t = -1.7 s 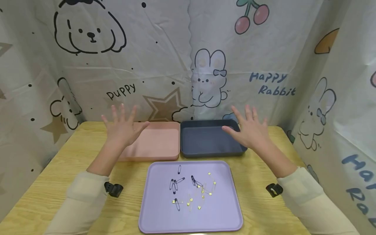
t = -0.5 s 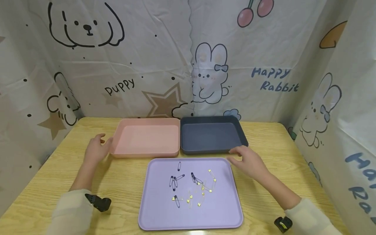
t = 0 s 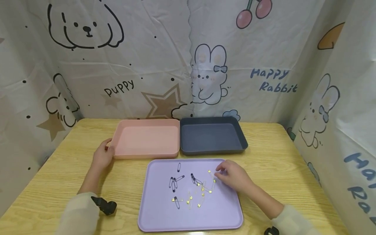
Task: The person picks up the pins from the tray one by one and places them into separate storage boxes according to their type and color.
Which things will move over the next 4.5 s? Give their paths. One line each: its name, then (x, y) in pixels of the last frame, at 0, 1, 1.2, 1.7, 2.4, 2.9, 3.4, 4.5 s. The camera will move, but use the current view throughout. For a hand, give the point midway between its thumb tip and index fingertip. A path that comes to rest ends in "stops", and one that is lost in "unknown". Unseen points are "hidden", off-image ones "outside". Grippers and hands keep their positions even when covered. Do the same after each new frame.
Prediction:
gold safety pin: (211, 174) (209, 170) (206, 162) (189, 151) (167, 140) (156, 140) (153, 139) (157, 152)
right hand: (215, 172) (212, 168) (208, 163) (193, 153) (172, 141) (160, 140) (158, 141) (162, 143)

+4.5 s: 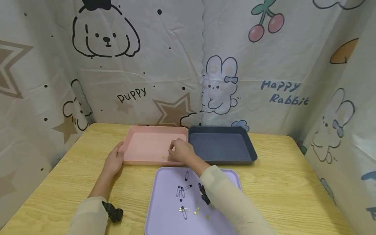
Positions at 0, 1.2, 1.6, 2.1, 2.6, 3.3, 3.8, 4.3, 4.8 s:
gold safety pin: (222, 195) (222, 195) (222, 195) (222, 195) (223, 195) (217, 185) (208, 165) (198, 153) (188, 148)
right hand: (171, 149) (193, 165) (205, 176) (221, 189) (223, 192) (220, 184) (212, 166) (202, 155) (193, 149)

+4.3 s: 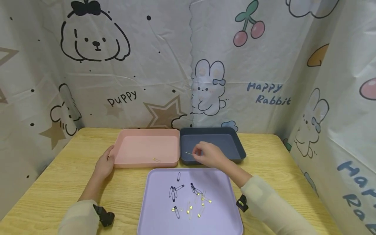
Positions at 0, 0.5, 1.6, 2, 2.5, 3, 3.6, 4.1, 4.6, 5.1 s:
gold safety pin: (189, 153) (179, 149) (163, 147) (161, 148) (159, 150) (157, 154) (157, 156) stops
right hand: (193, 155) (184, 149) (167, 147) (166, 148) (163, 151) (162, 154) (163, 155) (165, 150) (177, 154) (191, 165)

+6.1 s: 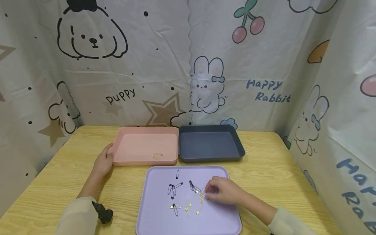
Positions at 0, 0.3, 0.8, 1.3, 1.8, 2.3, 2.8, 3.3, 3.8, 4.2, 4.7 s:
gold safety pin: (206, 198) (206, 198) (204, 199) (203, 191) (200, 171) (195, 159) (189, 154) (184, 150) (175, 148) (169, 147) (164, 145)
right hand: (205, 193) (206, 198) (207, 197) (207, 189) (203, 171) (199, 160) (193, 155) (188, 149) (179, 148) (173, 147) (169, 145)

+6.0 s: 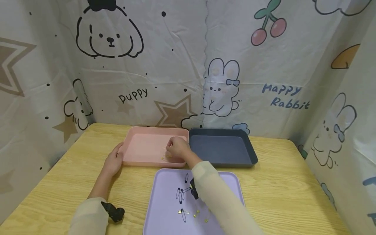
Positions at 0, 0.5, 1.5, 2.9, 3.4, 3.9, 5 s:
gold safety pin: (211, 206) (211, 206) (211, 206) (211, 206) (211, 206) (209, 205) (206, 182)
right hand: (169, 147) (170, 146) (181, 147) (212, 193) (211, 204) (212, 203) (210, 180)

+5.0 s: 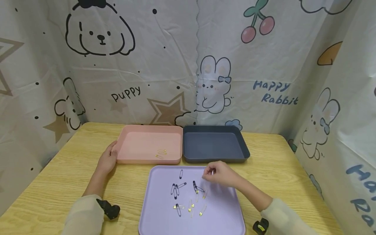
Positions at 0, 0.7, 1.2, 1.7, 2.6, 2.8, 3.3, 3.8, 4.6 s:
gold safety pin: (200, 178) (192, 160) (186, 151) (181, 147) (169, 141) (167, 140) (163, 141) stops
right hand: (203, 176) (196, 161) (191, 153) (186, 148) (173, 142) (171, 142) (168, 143) stops

